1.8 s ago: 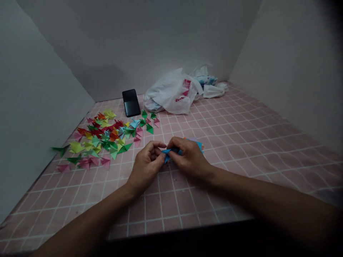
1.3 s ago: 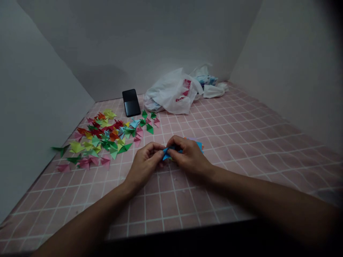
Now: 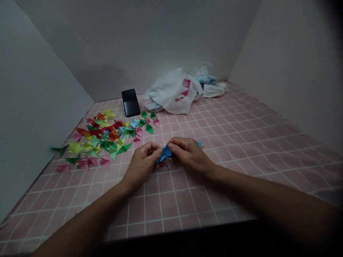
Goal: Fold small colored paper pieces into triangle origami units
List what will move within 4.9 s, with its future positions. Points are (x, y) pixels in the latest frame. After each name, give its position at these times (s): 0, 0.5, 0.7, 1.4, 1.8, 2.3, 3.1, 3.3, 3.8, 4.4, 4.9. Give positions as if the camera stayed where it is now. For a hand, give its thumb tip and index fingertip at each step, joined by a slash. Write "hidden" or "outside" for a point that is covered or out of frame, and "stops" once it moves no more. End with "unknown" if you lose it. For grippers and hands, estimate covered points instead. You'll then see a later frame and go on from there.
right hand: (168, 145)/(170, 156) (168, 150)/(168, 156) (170, 145)/(171, 153) (168, 147)/(168, 152) (167, 147)/(169, 152) (166, 146)/(167, 152) (164, 150)/(165, 150) (164, 148)/(166, 151) (165, 143)/(168, 153) (163, 148)/(165, 154) (163, 149)/(167, 151)

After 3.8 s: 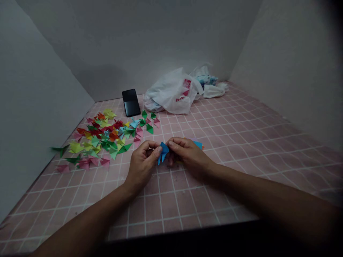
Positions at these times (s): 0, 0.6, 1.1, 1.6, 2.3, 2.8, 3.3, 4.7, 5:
blue folded origami paper: (163, 151) (163, 155) (163, 157) (164, 158) (161, 152) (162, 152) (163, 154) (163, 144) (162, 145)
left hand: (163, 148)/(161, 150) (163, 149)/(163, 151) (163, 151)/(165, 155) (165, 153)/(165, 153) (162, 149)/(158, 149) (161, 147)/(158, 149) (161, 146)/(159, 149) (163, 151)/(156, 145) (162, 151)/(154, 141)
right hand: (166, 143)/(169, 153) (163, 148)/(166, 154) (163, 149)/(168, 151) (163, 149)/(168, 151) (161, 155)/(168, 156) (161, 153)/(169, 157) (160, 155)/(168, 156) (164, 148)/(169, 151) (161, 153)/(168, 155)

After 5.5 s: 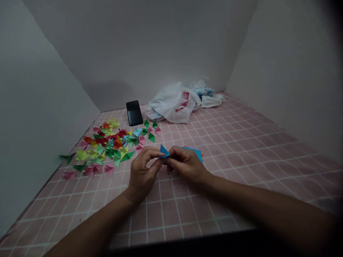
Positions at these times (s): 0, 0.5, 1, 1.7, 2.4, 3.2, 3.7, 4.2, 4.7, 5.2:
blue folded origami paper: (165, 151) (162, 153) (167, 161) (167, 160) (163, 153) (159, 158) (158, 160) (160, 156) (161, 156) (160, 160)
left hand: (162, 158)/(165, 157) (164, 157)/(156, 146) (170, 160)/(168, 163) (173, 163)/(171, 167) (159, 148)/(158, 155) (161, 152)/(159, 162) (156, 146)/(157, 166) (163, 152)/(159, 164) (163, 151)/(159, 162) (159, 150)/(158, 162)
right hand: (164, 160)/(169, 164) (163, 162)/(167, 166) (165, 155)/(168, 158) (166, 154)/(172, 157) (165, 154)/(171, 158) (161, 163)/(168, 168) (160, 165)/(167, 171) (160, 162)/(166, 168) (160, 161)/(167, 166) (159, 164)/(167, 170)

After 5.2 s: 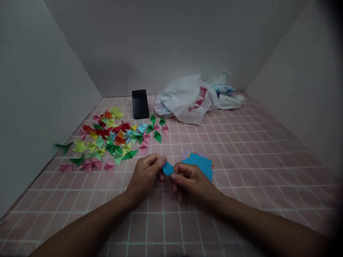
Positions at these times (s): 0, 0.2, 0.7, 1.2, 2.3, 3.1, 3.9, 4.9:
blue folded origami paper: (168, 168) (169, 166) (169, 168) (169, 164) (174, 166) stops
left hand: (167, 157)/(165, 170) (163, 152)/(166, 167) (169, 157)/(167, 172) (172, 159)/(167, 170) (175, 165)/(172, 165) (175, 169)/(172, 167) (177, 172)/(173, 168) (179, 170)/(173, 170)
right hand: (167, 175)/(175, 181) (168, 173)/(175, 180) (168, 173)/(173, 180) (175, 164)/(175, 163) (175, 166)/(178, 170) (175, 168)/(177, 167) (175, 171)/(177, 169) (179, 169)/(178, 175)

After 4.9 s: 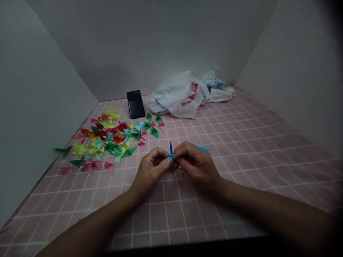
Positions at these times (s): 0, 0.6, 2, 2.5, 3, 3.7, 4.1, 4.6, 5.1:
left hand: (176, 158)/(170, 160) (174, 160)/(169, 157) (175, 158)/(172, 158) (172, 157)/(171, 159) (169, 157)/(169, 157) stops
right hand: (176, 159)/(175, 164) (172, 158)/(175, 158) (173, 155)/(178, 159) (173, 160)/(177, 163) (171, 160)/(177, 160) (172, 157)/(173, 159) (172, 154)/(174, 153) (168, 162)/(176, 165) (171, 160)/(174, 159)

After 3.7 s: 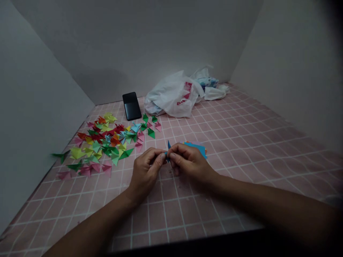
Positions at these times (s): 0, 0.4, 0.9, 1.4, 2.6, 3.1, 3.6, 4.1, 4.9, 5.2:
left hand: (165, 155)/(169, 157) (165, 154)/(165, 158) (165, 154)/(164, 160) (164, 154)/(161, 162) (168, 158)/(165, 164) (167, 156)/(163, 161) (164, 154)/(162, 158) (166, 154)/(163, 158) (165, 155)/(162, 160) (164, 157)/(161, 162)
right hand: (167, 156)/(168, 158) (167, 153)/(170, 152) (164, 161)/(172, 163) (167, 159)/(170, 158) (169, 160)/(171, 160) (169, 158)/(173, 156) (169, 153)/(171, 159) (169, 153)/(172, 161) (166, 157)/(173, 162) (167, 160)/(172, 164)

